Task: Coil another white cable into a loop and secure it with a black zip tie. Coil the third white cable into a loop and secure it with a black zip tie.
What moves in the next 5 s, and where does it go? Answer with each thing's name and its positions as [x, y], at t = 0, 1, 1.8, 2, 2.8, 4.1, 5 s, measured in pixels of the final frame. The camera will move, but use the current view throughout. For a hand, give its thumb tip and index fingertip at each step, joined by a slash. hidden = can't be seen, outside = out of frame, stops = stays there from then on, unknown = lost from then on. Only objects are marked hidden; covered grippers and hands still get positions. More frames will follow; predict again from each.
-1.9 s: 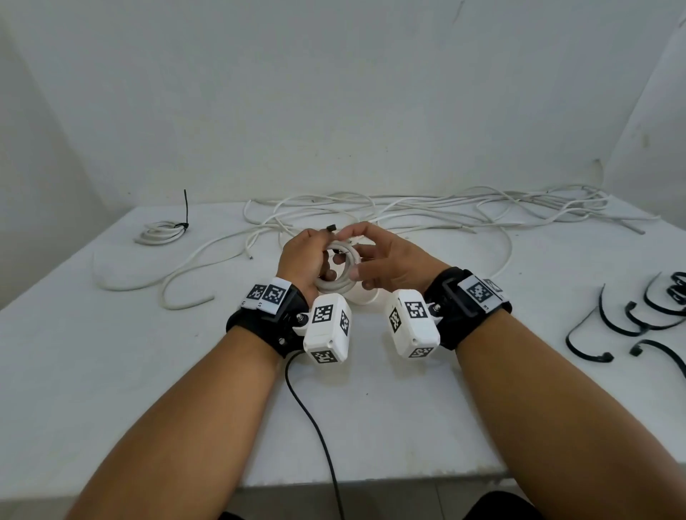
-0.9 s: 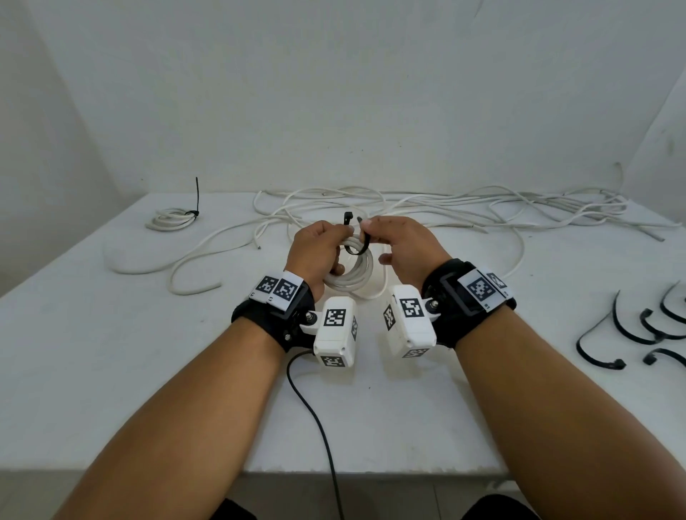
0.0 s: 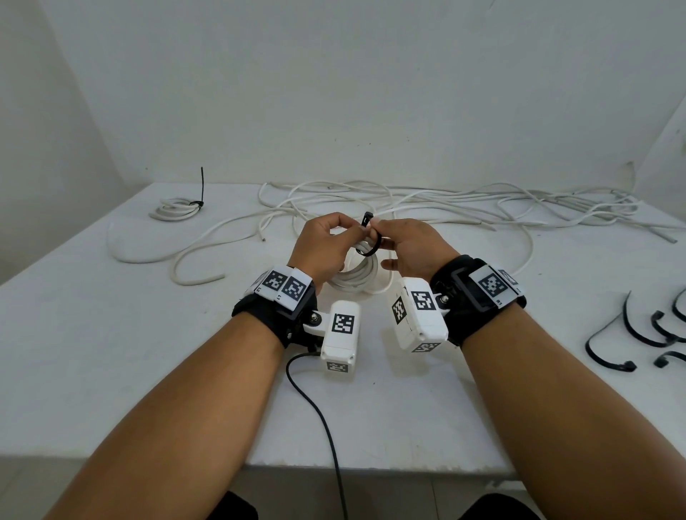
white cable: [356, 270] [361, 269] [369, 269] [370, 268] [208, 227] hidden hidden
black zip tie: [370, 235] [374, 237] [378, 233] [383, 230] [141, 207] hidden [122, 152]
white cable: [236, 219] [236, 219] [236, 219] [236, 219] [236, 219] [236, 219] [256, 134]
left hand: [364, 229]/[361, 234] [367, 226]/[371, 231] [370, 213]/[382, 240] [367, 222]/[365, 243] [194, 219]/[213, 204] [195, 180]/[201, 184] [249, 142]/[253, 152]
right hand: [370, 220]/[366, 235] [373, 208]/[366, 228] [383, 211]/[376, 225] [385, 210]/[381, 226] [252, 285]/[279, 278] [224, 300]/[283, 245] [232, 295]/[284, 245]

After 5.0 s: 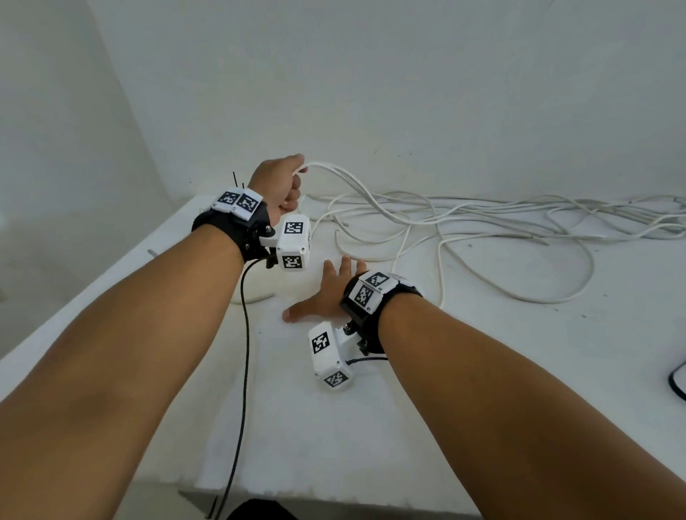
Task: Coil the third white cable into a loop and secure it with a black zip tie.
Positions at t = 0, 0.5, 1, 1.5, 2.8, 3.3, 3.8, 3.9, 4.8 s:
white cable: [343, 175] [355, 240] [352, 238] [360, 193] [398, 208] [335, 145] [310, 104] [332, 46] [334, 75]
left hand: [299, 161]/[304, 171] [319, 225]/[332, 230] [319, 211]/[325, 237] [299, 194]/[298, 205] [358, 191]/[333, 213] [239, 134]/[243, 159] [205, 89]/[213, 118] [226, 106]/[238, 135] [322, 132]/[325, 140]
right hand: [284, 315]/[329, 261] [377, 223]/[371, 227] [362, 233]/[377, 236] [393, 233]/[406, 259] [387, 259]/[389, 232] [402, 202]/[399, 203] [413, 214]/[419, 222] [410, 188]/[407, 204] [351, 226]/[351, 235]

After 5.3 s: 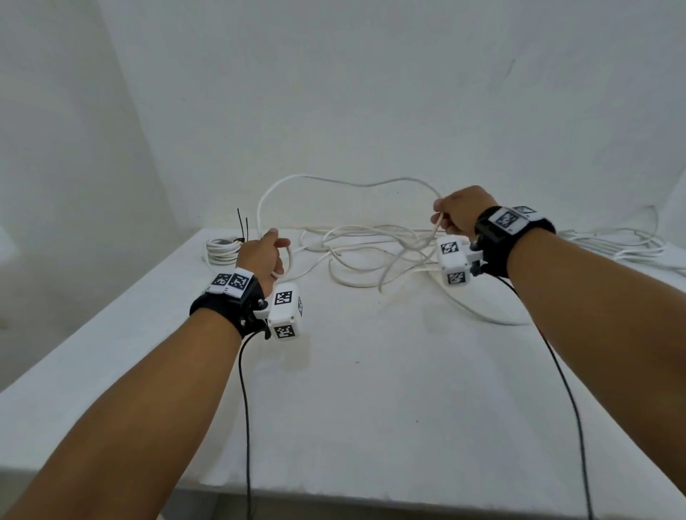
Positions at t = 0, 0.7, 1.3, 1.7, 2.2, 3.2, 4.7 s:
white cable: [343, 183] [343, 197] [327, 240] [337, 261] [344, 236] [362, 261] [367, 248]
left hand: [274, 231]/[288, 245] [288, 240]/[300, 255] [311, 254]/[309, 270] [317, 262]/[327, 282] [343, 222]/[353, 212] [357, 250]/[381, 267] [358, 236]/[374, 255]
right hand: [436, 205]/[436, 215] [483, 250]/[473, 227] [343, 239]/[346, 255] [364, 220]/[364, 236] [340, 253]/[341, 284] [379, 249]/[386, 246] [385, 227]/[383, 233]

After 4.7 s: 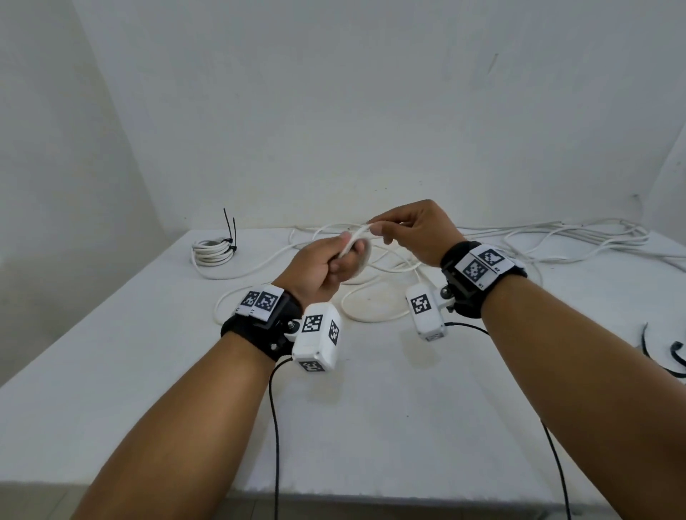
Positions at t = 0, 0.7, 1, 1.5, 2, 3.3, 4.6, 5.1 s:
white cable: [354, 244] [330, 219] [330, 241] [354, 243] [338, 236] [432, 264] [450, 293] [363, 292]
black zip tie: [632, 358] [632, 358] [632, 358] [632, 358] [632, 358] [632, 358] [547, 310] [386, 263]
left hand: [344, 232]/[361, 251] [336, 222]/[346, 225] [342, 252]/[339, 263] [341, 224]/[361, 246] [347, 231]/[348, 243] [434, 217]/[431, 259] [451, 264]/[439, 273] [357, 268]/[344, 280]
right hand: [371, 222]/[370, 228] [347, 264]/[352, 275] [347, 272]/[354, 277] [373, 229]/[364, 227] [362, 301]/[357, 313] [446, 260]/[439, 238] [541, 314]/[559, 293] [401, 271]/[399, 270]

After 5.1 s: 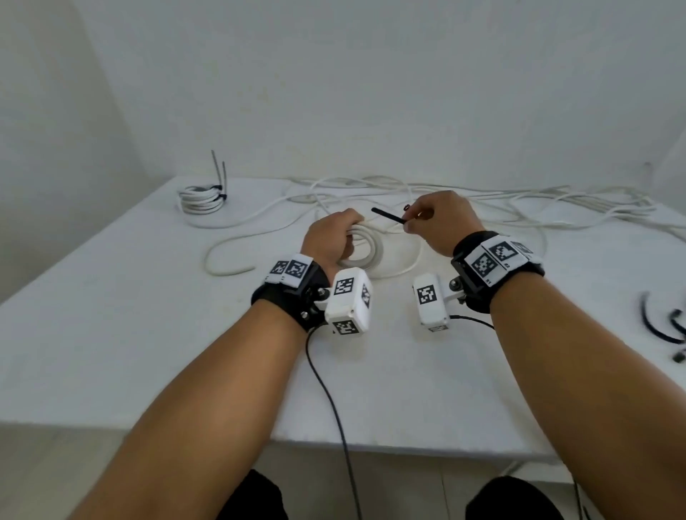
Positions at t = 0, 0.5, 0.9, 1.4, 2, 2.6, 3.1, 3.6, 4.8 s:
white cable: [363, 246] [371, 251] [377, 259] [363, 247] [372, 257] [372, 256] [371, 255] [369, 248] [383, 256]
black zip tie: [390, 215] [397, 208] [389, 220] [366, 229] [384, 220] [380, 232] [386, 233] [378, 229] [391, 216]
left hand: [359, 220]/[345, 232] [371, 226]/[357, 233] [382, 230]/[371, 239] [361, 215]/[361, 219] [373, 227]/[375, 236] [372, 228]/[378, 233] [380, 226]/[384, 231] [373, 223]/[378, 228] [388, 213]/[382, 233]
right hand: [404, 226]/[403, 224] [392, 227]/[393, 226] [383, 226]/[392, 219] [386, 246]/[368, 217] [383, 220]/[391, 224] [378, 223]/[375, 230] [383, 224]/[377, 227] [379, 217]/[376, 234] [390, 197]/[393, 213]

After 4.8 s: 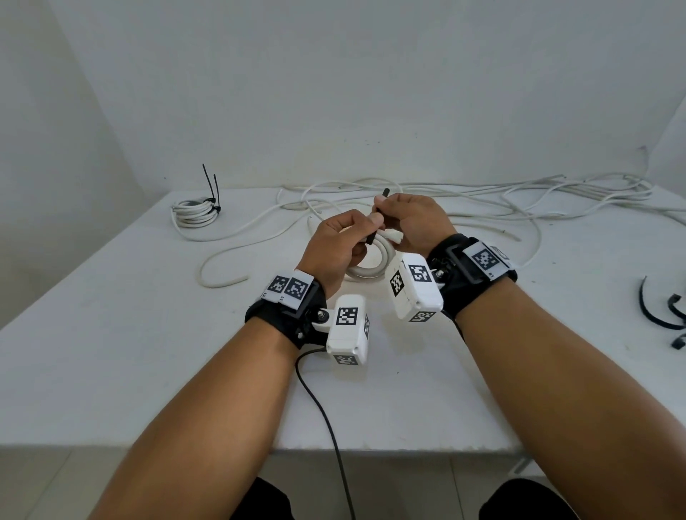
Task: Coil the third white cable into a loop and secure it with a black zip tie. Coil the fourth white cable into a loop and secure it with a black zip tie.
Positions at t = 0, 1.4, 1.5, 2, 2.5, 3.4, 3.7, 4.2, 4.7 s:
white cable: [370, 258] [173, 182] [182, 183] [196, 195] [189, 194] [181, 194] stops
black zip tie: [376, 218] [184, 172] [193, 173] [206, 186] stops
white cable: [279, 206] [279, 206] [279, 206] [279, 206] [279, 206] [256, 209] [255, 179] [341, 186] [353, 145]
left hand: [373, 215]/[369, 235] [184, 181]/[190, 177] [192, 182]/[197, 178] [200, 197]/[198, 193] [184, 192]/[194, 190] [179, 223]/[182, 226] [213, 174]/[217, 181] [311, 163]/[322, 178] [302, 138]/[324, 131]
right hand: [375, 199]/[378, 215] [242, 328]/[273, 248] [242, 328]/[272, 249] [243, 329]/[272, 249] [242, 328]/[272, 249] [244, 326]/[274, 248] [250, 273]/[271, 243] [338, 157]/[333, 169] [361, 177]/[356, 186]

